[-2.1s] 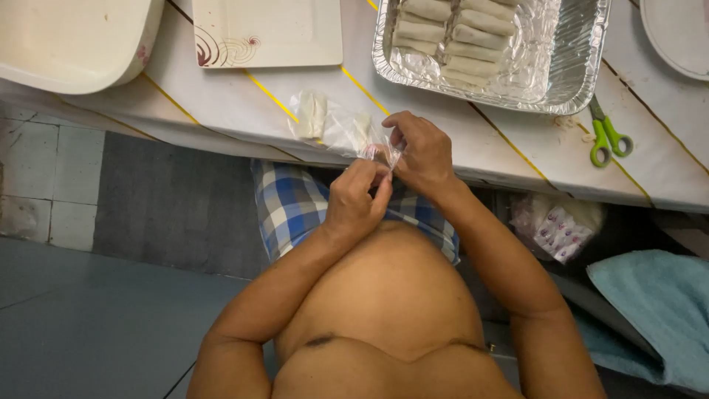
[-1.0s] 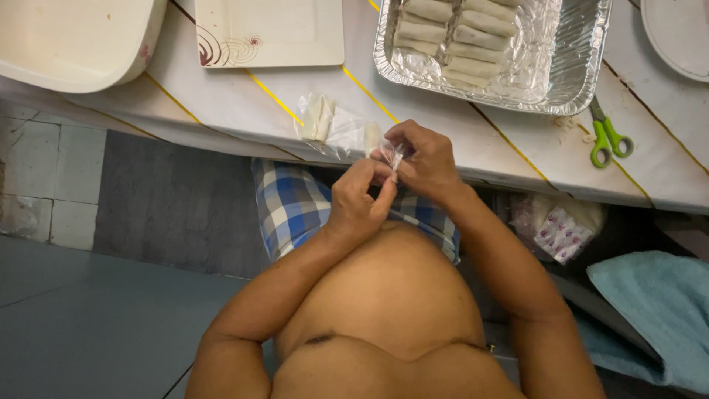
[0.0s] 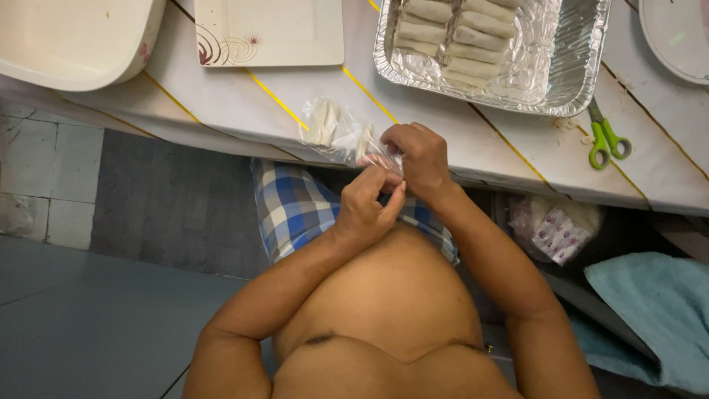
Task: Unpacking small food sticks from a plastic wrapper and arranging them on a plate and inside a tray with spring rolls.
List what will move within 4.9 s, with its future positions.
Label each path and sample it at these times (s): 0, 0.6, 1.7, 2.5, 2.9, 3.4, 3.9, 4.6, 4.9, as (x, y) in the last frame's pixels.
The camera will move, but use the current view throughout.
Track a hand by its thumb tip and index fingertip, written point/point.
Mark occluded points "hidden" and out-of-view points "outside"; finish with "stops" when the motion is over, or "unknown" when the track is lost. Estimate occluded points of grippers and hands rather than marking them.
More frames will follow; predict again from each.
clear plastic bag of spring rolls: (347, 134) (345, 131) (365, 128) (367, 129) (375, 123) (379, 127) (383, 132) (394, 137) (391, 134)
left hand: (403, 183)/(402, 183) (401, 181)/(393, 174) (391, 183)/(370, 162) (417, 201)/(415, 199) (411, 203)/(404, 195) (370, 120)/(357, 83) (369, 122)/(362, 79) (374, 160)/(378, 104) (371, 159)/(370, 105)
right hand: (374, 157)/(385, 142) (382, 120)/(374, 109) (393, 157)/(402, 127) (372, 152)/(389, 124) (373, 147)/(394, 119) (365, 151)/(389, 112) (414, 136)/(409, 125) (388, 157)/(416, 117) (393, 144)/(417, 117)

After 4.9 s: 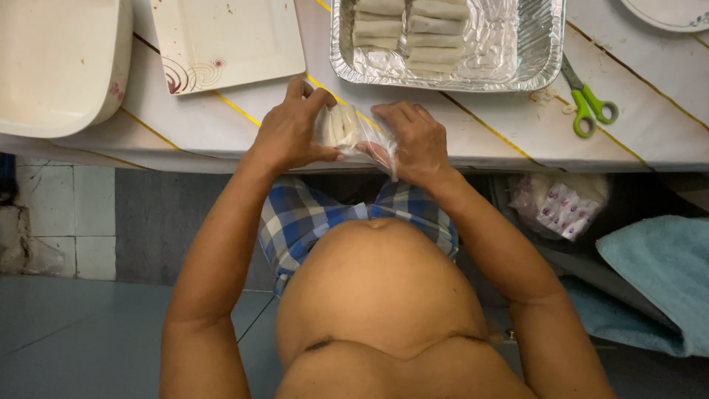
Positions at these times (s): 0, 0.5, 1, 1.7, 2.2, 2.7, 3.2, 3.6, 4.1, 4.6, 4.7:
left hand: (339, 161)/(330, 108) (342, 156)/(334, 109) (346, 161)/(331, 115) (346, 160)/(340, 104) (359, 164)/(350, 110) (352, 159)/(342, 118) (417, 186)/(389, 159) (396, 167)/(387, 174) (377, 175)/(369, 177) (347, 165)/(342, 163) (348, 164)/(342, 161)
right hand: (358, 142)/(376, 112) (375, 135)/(380, 134) (371, 108)/(379, 115) (362, 120)/(369, 132) (370, 124)/(381, 129) (380, 129)/(388, 123) (385, 133)/(402, 123) (413, 160)/(427, 155) (391, 147)/(390, 146) (384, 172)/(383, 151) (381, 175)/(384, 150)

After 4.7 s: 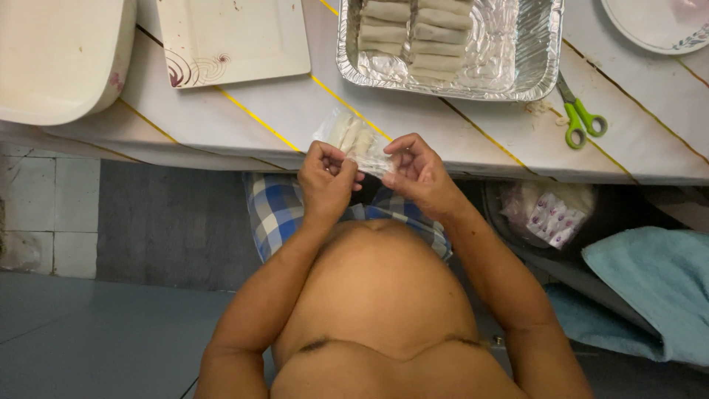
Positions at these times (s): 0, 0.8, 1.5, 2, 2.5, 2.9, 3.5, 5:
left hand: (350, 164)/(345, 161) (355, 157)/(351, 157) (382, 173)/(367, 163) (364, 162)/(362, 162) (375, 183)/(358, 139) (364, 169)/(339, 129) (364, 161)/(353, 131) (349, 154)/(337, 140)
right hand: (383, 176)/(387, 152) (388, 158)/(388, 151) (395, 146)/(402, 137) (398, 162)/(384, 160) (404, 168)/(396, 172) (392, 163)/(385, 155) (408, 157)/(408, 166) (389, 155)/(393, 158)

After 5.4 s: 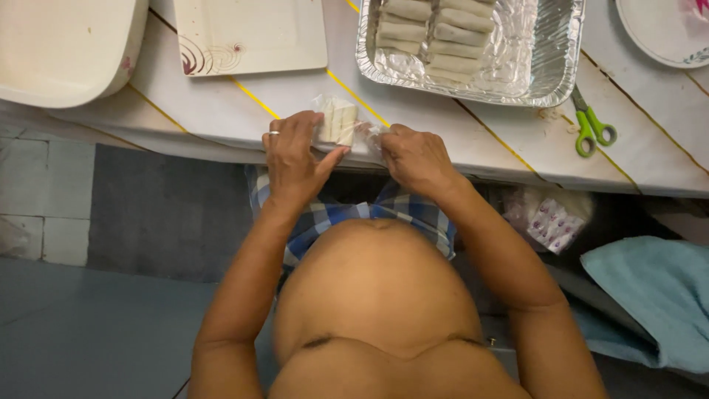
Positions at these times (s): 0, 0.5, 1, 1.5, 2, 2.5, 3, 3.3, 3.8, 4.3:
clear plastic bag of spring rolls: (346, 125) (342, 123) (348, 125) (340, 117) (285, 114) (344, 129) (324, 125) (300, 115) (316, 112) (312, 117)
left hand: (344, 150)/(322, 119) (342, 153)/(326, 125) (353, 154)/(350, 94) (355, 142)/(337, 93) (279, 125)/(313, 113) (315, 126)/(333, 101) (327, 137)/(299, 93) (293, 122)/(261, 82) (287, 113)/(279, 93) (302, 140)/(283, 104)
right hand: (384, 149)/(384, 151) (382, 146)/(381, 147) (383, 128)/(377, 132) (339, 109)/(346, 110) (313, 95)/(311, 100) (384, 130)/(387, 121) (363, 134)/(371, 138) (333, 122)/(349, 127) (360, 123)/(373, 129) (346, 156)/(348, 126)

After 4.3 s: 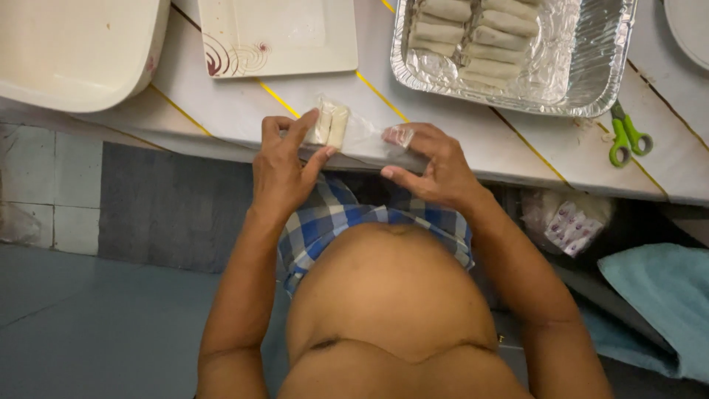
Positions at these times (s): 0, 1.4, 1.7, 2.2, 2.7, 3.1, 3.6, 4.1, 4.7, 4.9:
clear plastic bag of spring rolls: (347, 129) (370, 136) (375, 140) (379, 142) (389, 139) (394, 144) (360, 134) stops
single white spring roll: hidden hidden hidden hidden hidden hidden hidden hidden outside (389, 90)
left hand: (334, 151)/(315, 113) (408, 154)/(394, 143) (409, 164)/(404, 166) (419, 193)/(415, 193) (411, 186)/(395, 159) (377, 167)/(381, 110) (357, 155)/(348, 104) (354, 157)/(340, 103) (333, 149)/(310, 95) (302, 133)/(282, 96)
right hand: (382, 171)/(386, 139) (410, 153)/(409, 150) (430, 148)/(439, 135) (424, 144)/(429, 142) (448, 149)/(449, 122) (478, 120)/(480, 105) (462, 22)/(465, 7) (446, 14)/(460, 10) (449, 11)/outside (393, 96)/(401, 75)

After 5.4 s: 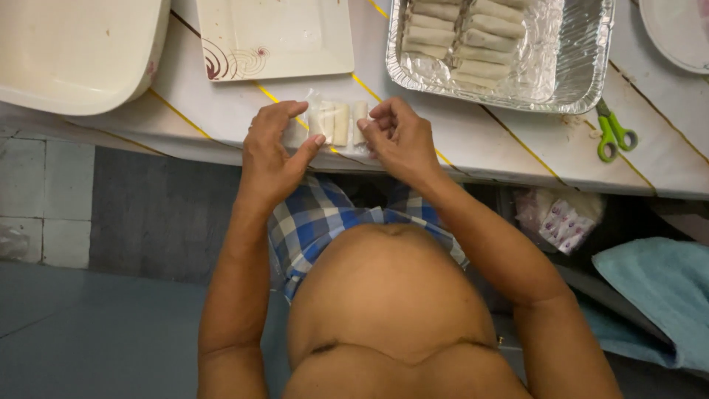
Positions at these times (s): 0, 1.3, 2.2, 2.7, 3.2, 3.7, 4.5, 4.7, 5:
left hand: (321, 137)/(306, 102) (335, 140)/(322, 103) (336, 142)/(323, 97) (339, 140)/(330, 103) stops
right hand: (365, 123)/(372, 117) (369, 121)/(378, 90) (371, 126)/(371, 93) (370, 128)/(369, 98) (370, 127)/(371, 91) (376, 127)/(371, 94) (367, 125)/(373, 89) stops

